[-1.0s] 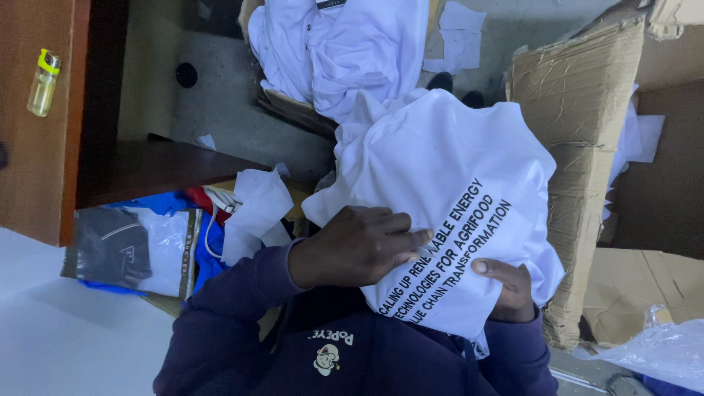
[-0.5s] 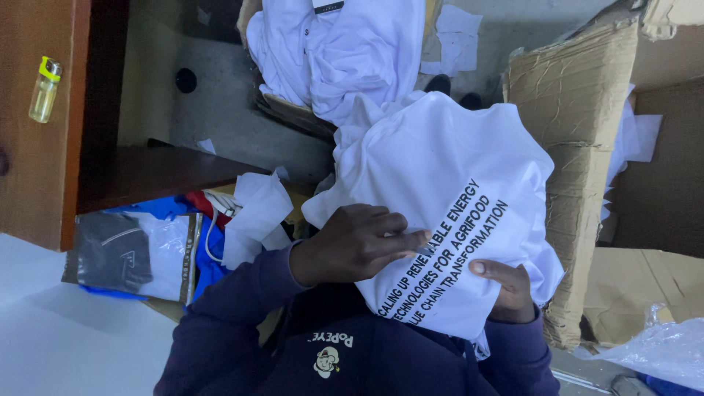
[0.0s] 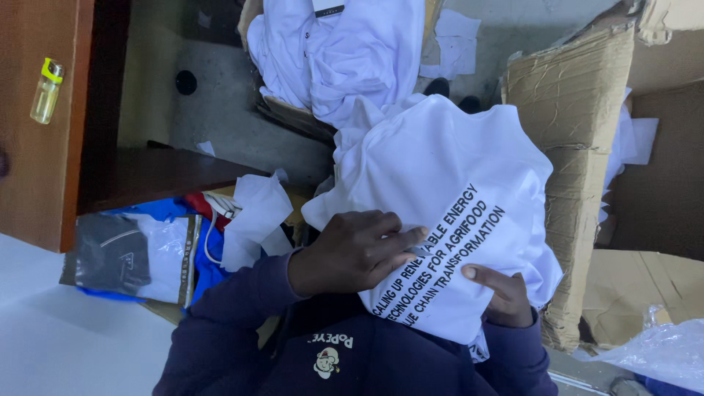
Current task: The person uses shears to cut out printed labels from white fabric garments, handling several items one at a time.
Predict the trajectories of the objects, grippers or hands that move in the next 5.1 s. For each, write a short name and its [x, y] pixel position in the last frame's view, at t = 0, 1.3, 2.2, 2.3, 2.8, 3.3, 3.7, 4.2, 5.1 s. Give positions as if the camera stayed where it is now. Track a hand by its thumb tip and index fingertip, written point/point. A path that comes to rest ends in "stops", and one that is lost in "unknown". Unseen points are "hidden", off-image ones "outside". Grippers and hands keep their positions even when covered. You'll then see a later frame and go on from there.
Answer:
small metal thread shears: [417, 250] [418, 254] [417, 241] [417, 243] [432, 179] [395, 193] [399, 241] [400, 281] [414, 256]
left hand: [411, 257]/[426, 233] [414, 258]/[428, 238] [411, 253]/[427, 226] [414, 252]/[427, 226] [419, 174]/[431, 135] [410, 197]/[428, 172] [417, 254]/[419, 223] [411, 293]/[447, 288] [410, 265]/[424, 236]
right hand: [460, 261]/[452, 230] [457, 270]/[451, 233] [458, 274]/[454, 232] [459, 274]/[456, 232] [462, 282]/[462, 237] [458, 291]/[463, 231] [447, 301]/[451, 238] [463, 286]/[469, 260] [470, 280]/[468, 228]

